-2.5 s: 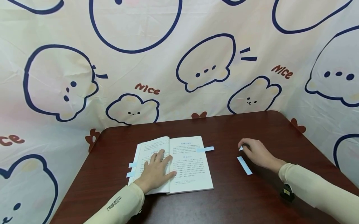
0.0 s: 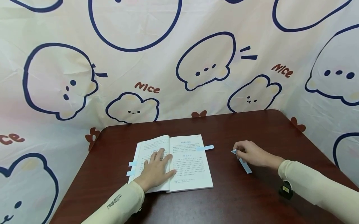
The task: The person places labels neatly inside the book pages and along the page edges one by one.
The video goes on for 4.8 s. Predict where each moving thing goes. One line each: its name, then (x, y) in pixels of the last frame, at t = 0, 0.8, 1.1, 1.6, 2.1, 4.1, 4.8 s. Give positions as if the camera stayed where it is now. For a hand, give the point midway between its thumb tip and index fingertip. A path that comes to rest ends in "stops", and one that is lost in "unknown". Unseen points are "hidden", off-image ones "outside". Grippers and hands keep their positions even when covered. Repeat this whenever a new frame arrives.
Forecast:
light blue label strip: (234, 152) (233, 150) (227, 149) (222, 150) (220, 152) (206, 163) (204, 163)
right hand: (231, 153) (229, 150) (225, 151) (219, 153) (215, 155) (199, 167) (199, 168)

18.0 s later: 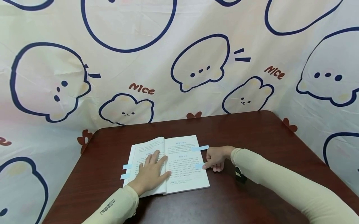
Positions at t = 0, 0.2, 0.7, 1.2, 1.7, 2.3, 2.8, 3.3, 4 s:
right hand: (204, 168) (205, 168) (206, 168) (205, 168) (206, 168) (205, 167) (205, 164) (205, 169) (205, 182)

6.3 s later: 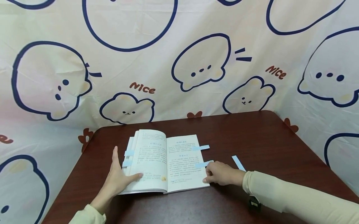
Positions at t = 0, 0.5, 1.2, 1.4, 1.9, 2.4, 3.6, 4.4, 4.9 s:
paperback book with blue cover: (167, 163) (166, 162) (167, 161) (167, 161) (170, 159) (175, 160) (184, 160) stops
left hand: (125, 159) (125, 164) (134, 162) (135, 159) (144, 151) (154, 150) (181, 157) (190, 162) (192, 163)

